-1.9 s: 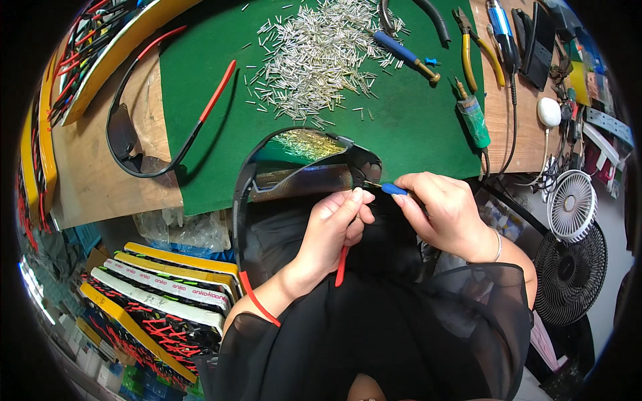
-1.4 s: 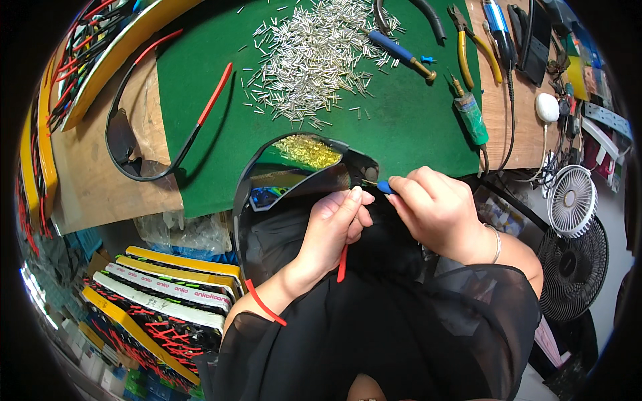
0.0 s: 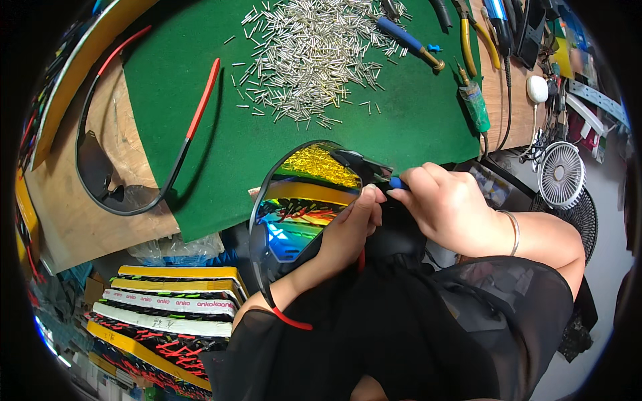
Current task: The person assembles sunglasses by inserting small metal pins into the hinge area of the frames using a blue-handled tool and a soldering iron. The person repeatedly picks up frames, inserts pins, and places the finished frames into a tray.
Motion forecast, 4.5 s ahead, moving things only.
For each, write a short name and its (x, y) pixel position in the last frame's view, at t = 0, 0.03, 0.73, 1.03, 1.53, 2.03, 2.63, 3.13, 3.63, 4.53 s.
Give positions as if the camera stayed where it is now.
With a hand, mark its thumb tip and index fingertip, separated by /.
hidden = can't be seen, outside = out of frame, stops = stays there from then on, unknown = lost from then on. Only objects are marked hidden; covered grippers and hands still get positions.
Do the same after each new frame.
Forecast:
black sunglasses with red temple tips: (301, 190) (301, 191) (291, 122) (273, 124) (328, 211) (358, 228) (102, 159) (92, 170) hidden hidden
black sunglasses with red temple tips: (97, 175) (97, 175) (97, 175) (97, 175) (97, 175) (97, 175) (97, 175) (131, 206) hidden hidden
blue-handled pin tool: (398, 182) (398, 182) (401, 62) (404, 75) stops
left hand: (369, 186)/(381, 203) (368, 186)/(381, 201) (373, 187)/(387, 195) (368, 181)/(382, 184) (309, 175)/(291, 137) (357, 185)/(343, 148) (85, 167)/(97, 170) (111, 185)/(101, 176) unknown
right hand: (404, 194)/(417, 190) (402, 193)/(417, 189) (414, 85)/(410, 66) (394, 160)/(391, 121) (381, 216)/(389, 224) (391, 138)/(376, 128) (369, 134)/(366, 130) (371, 146)/(368, 143) (375, 147)/(373, 144) (371, 161)/(368, 151)

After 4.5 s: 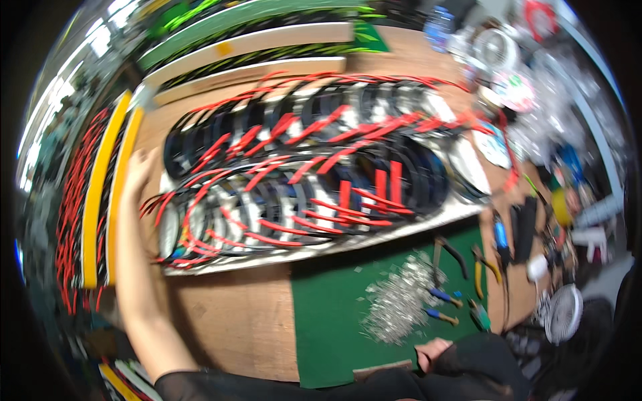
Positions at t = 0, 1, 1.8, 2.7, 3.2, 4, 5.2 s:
black sunglasses with red temple tips: hidden hidden (417, 272) (272, 326) (269, 338) (287, 350) (388, 382)
black sunglasses with red temple tips: hidden hidden (414, 283) (288, 324) stops
left hand: (158, 150)/(150, 154) (356, 349)/(356, 336) (376, 361)/(361, 339) (228, 326)/(218, 316) (230, 333)/(225, 321) (254, 348)/(238, 333) (375, 358)/(373, 340)
right hand: (416, 355)/(415, 350) (426, 178)/(433, 171) (428, 271)/(434, 245) (343, 334)/(341, 321) (306, 326)/(299, 319) (324, 347)/(323, 340) (419, 400)/(416, 396)

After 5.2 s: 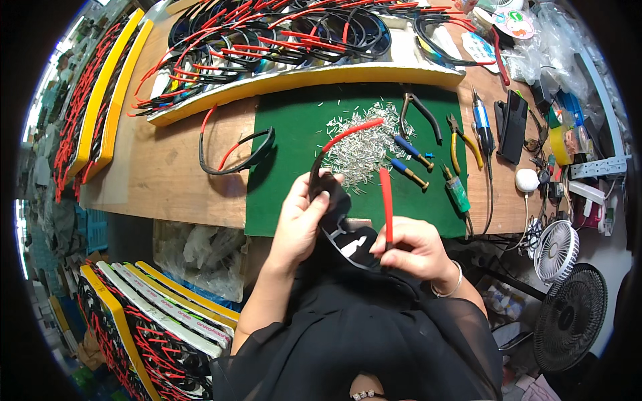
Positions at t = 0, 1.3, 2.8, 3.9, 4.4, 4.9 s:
black sunglasses with red temple tips: (339, 226) (354, 289) (356, 292) (351, 297) (368, 285) (376, 288)
blue-handled pin tool: (406, 171) (405, 171) (398, 245) hidden (413, 224) (402, 231)
left hand: (327, 191)/(327, 172) (385, 252)/(395, 254) (375, 241)/(389, 249) (377, 243)/(389, 255) (381, 246)/(390, 248) (385, 246)/(391, 240)
right hand: (376, 262)/(372, 253) (416, 177)/(421, 168) (405, 248)/(399, 240) (397, 241)/(395, 242) (400, 236)/(402, 233) (390, 236)/(397, 235)

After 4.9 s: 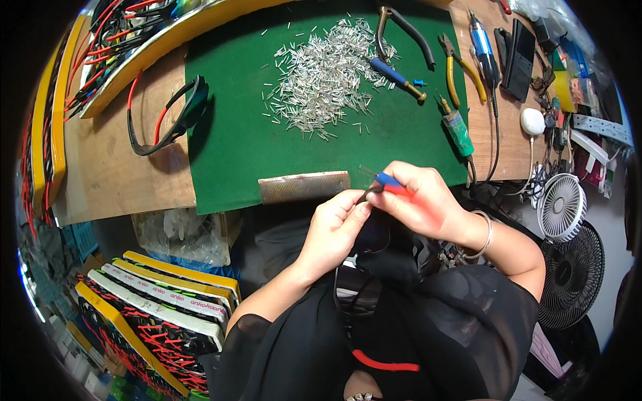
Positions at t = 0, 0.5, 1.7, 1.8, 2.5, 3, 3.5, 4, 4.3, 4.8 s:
black sunglasses with red temple tips: (361, 261) (366, 237) (294, 170) (296, 169) (292, 173) (289, 184) (307, 194) (304, 142) (358, 139) (353, 158)
blue-handled pin tool: (389, 182) (417, 154) (393, 139) (406, 176) (387, 191) (374, 189) (383, 190) (401, 198) (394, 175) (380, 129)
left hand: (368, 204)/(375, 194) (368, 212)/(361, 185) (349, 196)/(360, 211) (349, 197)/(360, 212) (350, 198)/(362, 212) (353, 192)/(368, 211) (361, 191)/(363, 222) (358, 196)/(369, 211) (364, 188)/(375, 199) (364, 190)/(376, 198)
right hand: (374, 194)/(382, 191) (396, 172)/(396, 161) (403, 161)/(392, 134) (415, 183)/(405, 164) (395, 199)/(390, 186) (390, 198)/(393, 192) (391, 200)/(392, 187) (407, 205)/(410, 193) (376, 173)/(377, 136) (370, 150)/(363, 137)

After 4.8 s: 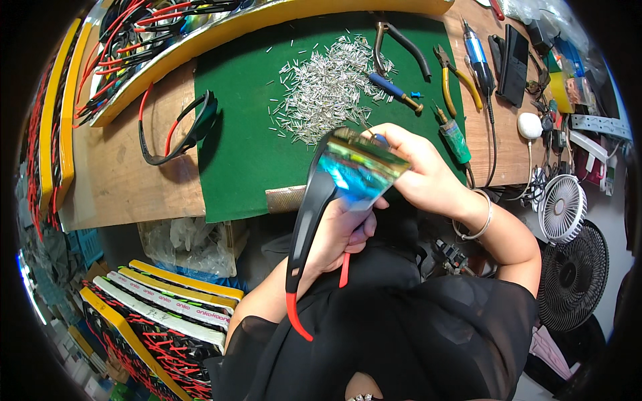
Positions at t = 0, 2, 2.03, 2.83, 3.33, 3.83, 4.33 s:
black sunglasses with red temple tips: (356, 168) (306, 186) (306, 186) (312, 201) (353, 190) (355, 203) (241, 177)
blue-handled pin tool: (380, 140) (384, 202) (383, 203) (401, 185) (414, 171) (366, 155) (288, 174)
left hand: (367, 199)/(378, 206) (356, 202)/(370, 215) (355, 202)/(370, 215) (361, 203)/(369, 223) (355, 205)/(366, 206) (356, 196)/(364, 200) (252, 166)/(242, 144)
right hand: (372, 160)/(365, 148) (392, 210)/(392, 198) (392, 211)/(394, 199) (382, 209)/(392, 209) (406, 201)/(406, 170) (375, 175)/(352, 151) (276, 204)/(280, 191)

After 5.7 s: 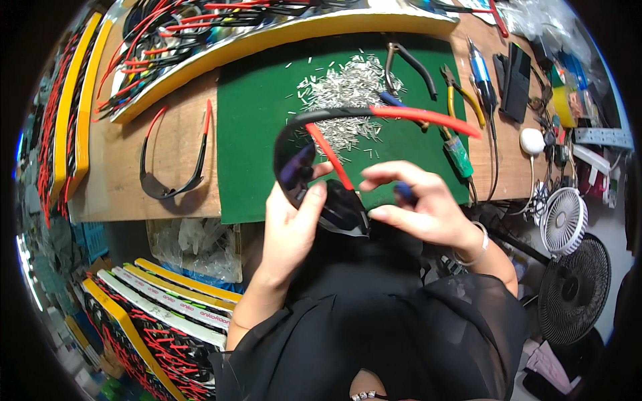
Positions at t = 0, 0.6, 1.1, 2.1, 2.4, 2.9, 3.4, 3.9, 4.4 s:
black sunglasses with red temple tips: (316, 190) (346, 145) (322, 186) (318, 204) (314, 208) (312, 210) (320, 212) stops
blue-handled pin tool: (405, 190) (408, 213) (409, 225) (400, 222) (389, 219) (387, 218) (393, 216) (399, 215) (391, 212)
left hand: (320, 185)/(313, 155) (369, 210)/(386, 215) (363, 220)/(376, 223) (365, 215)/(378, 222) (365, 215)/(378, 223) (364, 213)/(378, 221) (363, 211)/(374, 228) stops
right hand: (375, 214)/(370, 181) (382, 244)/(379, 242) (413, 238)/(407, 213) (400, 228)/(399, 221) (398, 226)/(404, 224) (401, 227)/(398, 214) (388, 211)/(391, 228) (394, 223)/(400, 217) (392, 225)/(407, 214)

